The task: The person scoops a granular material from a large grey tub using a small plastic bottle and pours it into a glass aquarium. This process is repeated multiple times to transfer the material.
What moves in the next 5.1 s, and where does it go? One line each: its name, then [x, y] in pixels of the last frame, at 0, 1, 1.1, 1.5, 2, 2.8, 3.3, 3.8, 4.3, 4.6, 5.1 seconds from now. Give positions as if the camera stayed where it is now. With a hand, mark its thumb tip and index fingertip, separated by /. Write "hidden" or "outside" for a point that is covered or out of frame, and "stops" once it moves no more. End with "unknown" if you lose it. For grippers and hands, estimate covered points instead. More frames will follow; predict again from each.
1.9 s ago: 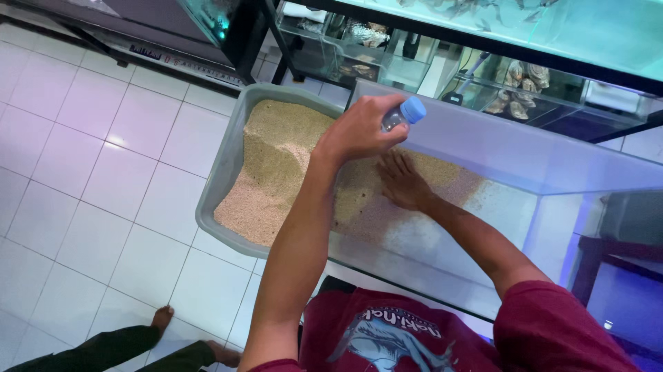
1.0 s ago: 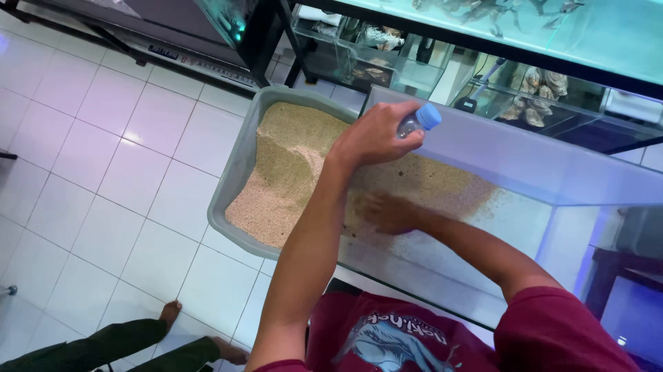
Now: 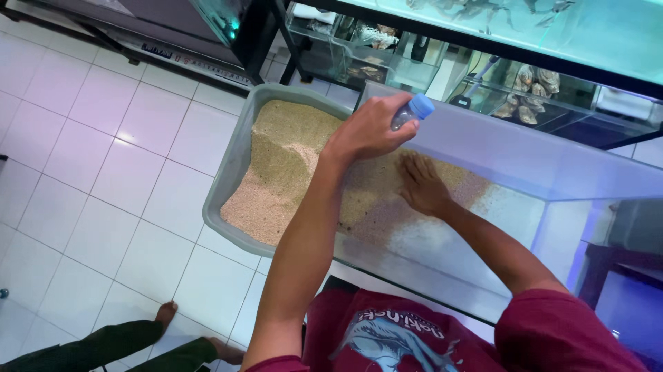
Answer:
cut plastic bottle scoop with blue cap: [405, 115] [407, 114] [406, 114] [406, 115] [408, 115] [404, 115] [405, 116] [425, 151] [426, 171] [347, 199] [256, 212]
left hand: [423, 127]/[415, 121] [425, 128]/[414, 117] [422, 126]/[412, 119] [421, 128]/[415, 124] [421, 131]/[418, 121] [417, 128]/[415, 118] [418, 130]/[417, 120] [437, 168]/[433, 149] [445, 146]/[431, 149] [356, 168]/[362, 173] [251, 188]/[257, 184]
right hand: [397, 192]/[396, 163] [349, 194]/[353, 164] [350, 214]/[345, 184] [362, 214]/[356, 192] [424, 200]/[425, 170] [365, 247]/[348, 231] [417, 187]/[413, 166] [430, 178]/[436, 143] [429, 172]/[434, 150] [343, 206]/[355, 180] [258, 227]/[266, 210]

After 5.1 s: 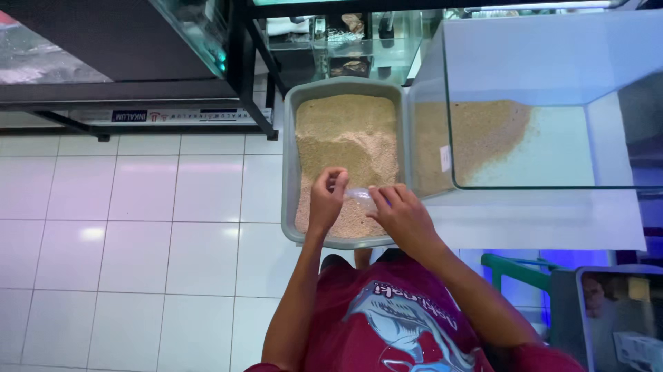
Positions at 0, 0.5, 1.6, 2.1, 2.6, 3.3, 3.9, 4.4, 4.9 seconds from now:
cut plastic bottle scoop with blue cap: [359, 196] [360, 174] [341, 206] [337, 189] [346, 147] [523, 92] [481, 162] [446, 185] [450, 180]
left hand: [347, 174]/[347, 172] [326, 194]/[329, 187] [298, 201]/[319, 186] [286, 180]/[315, 159] [299, 132]/[328, 110] [491, 46]/[528, 50] [526, 81]/[521, 86] [511, 76]/[520, 78] [507, 79]/[512, 80]
right hand: [367, 211]/[370, 190] [368, 184]/[364, 168] [352, 200]/[353, 211] [354, 180]/[350, 192] [369, 130]/[370, 156] [564, 74]/[535, 97] [489, 149]/[485, 161] [451, 177]/[460, 184] [457, 170]/[470, 181]

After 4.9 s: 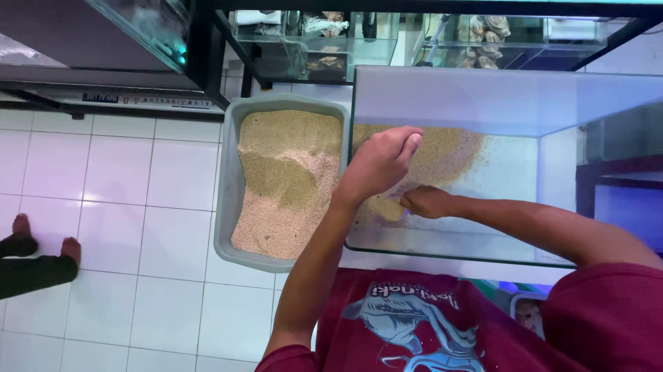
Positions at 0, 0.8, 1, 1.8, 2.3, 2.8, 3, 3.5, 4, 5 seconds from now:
cut plastic bottle scoop with blue cap: [391, 208] [425, 177] [436, 173] [468, 156] [472, 141] [457, 161] [450, 163] [459, 164] [453, 175] [254, 225]
left hand: [416, 138]/[428, 134] [419, 138]/[431, 139] [420, 139]/[430, 141] [422, 139]/[431, 139] [422, 137]/[430, 138] [421, 137]/[430, 140] [424, 137]/[432, 139] [426, 132]/[430, 129] [433, 137]/[448, 132] [199, 203]/[234, 210]
right hand: [397, 200]/[411, 210] [433, 175]/[441, 191] [442, 170]/[449, 184] [474, 149]/[483, 167] [476, 126]/[490, 147] [455, 150]/[471, 168] [444, 150]/[464, 169] [460, 145]/[482, 169] [474, 173]/[463, 185] [261, 230]/[268, 219]

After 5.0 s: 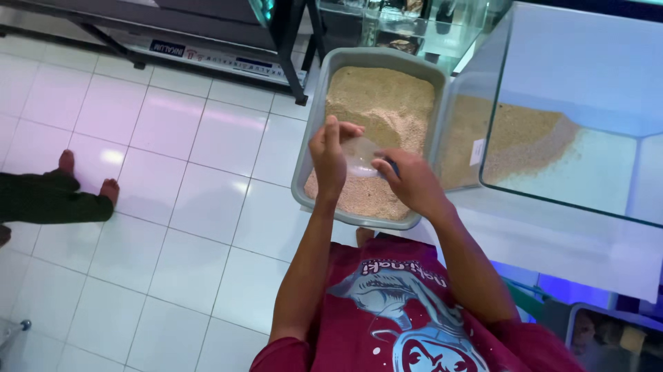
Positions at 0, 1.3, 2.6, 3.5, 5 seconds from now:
cut plastic bottle scoop with blue cap: [364, 157] [354, 199] [384, 132] [563, 96] [480, 160]
left hand: [329, 116]/[357, 133] [311, 174]/[321, 167] [342, 100]/[377, 87] [557, 23]/[582, 38] [565, 34]/[580, 31]
right hand: [374, 161]/[375, 155] [359, 192]/[365, 199] [408, 122]/[412, 156] [575, 135]/[584, 115] [502, 177]/[495, 165]

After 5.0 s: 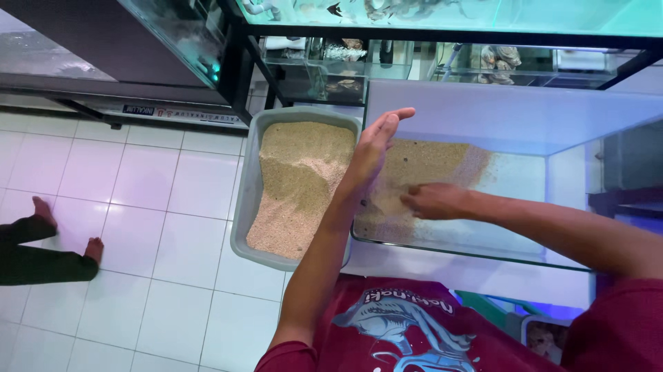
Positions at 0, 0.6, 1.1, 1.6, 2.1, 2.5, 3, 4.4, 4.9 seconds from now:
cut plastic bottle scoop with blue cap: [395, 202] [399, 174] [394, 159] [393, 152] [393, 187] [395, 190] [411, 189] [270, 206] [301, 165]
left hand: [395, 115]/[414, 107] [387, 112]/[407, 104] [383, 110]/[406, 102] [381, 109]/[404, 103] [373, 110]/[400, 101] [375, 110]/[401, 102] [378, 110]/[404, 103] [224, 198]/[246, 188] [248, 232]/[253, 225]
right hand: [414, 215]/[409, 204] [411, 184]/[405, 169] [401, 170]/[392, 153] [401, 166]/[395, 149] [402, 199]/[400, 189] [407, 200]/[401, 187] [415, 180]/[418, 180] [296, 216]/[279, 201] [316, 180]/[306, 162]

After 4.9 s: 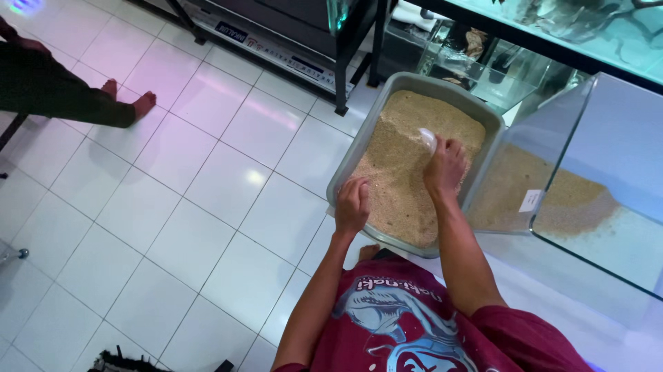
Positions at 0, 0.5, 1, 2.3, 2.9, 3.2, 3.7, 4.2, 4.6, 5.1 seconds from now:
cut plastic bottle scoop with blue cap: [429, 141] [386, 197] [388, 199] [525, 132] outside [650, 202] [585, 202] [570, 198] [565, 201] [578, 178]
left hand: [365, 185]/[369, 180] [367, 185]/[369, 180] [365, 186]/[370, 181] [470, 95]/[508, 90] [646, 83]/outside outside [660, 101]/[661, 121] [661, 105]/outside outside outside
right hand: [436, 162]/[437, 139] [401, 205]/[396, 195] [403, 215]/[397, 201] [533, 161]/[536, 133] outside outside [604, 217]/[600, 211] [590, 213]/[589, 211] [585, 218]/[582, 210] [598, 199]/[590, 187]

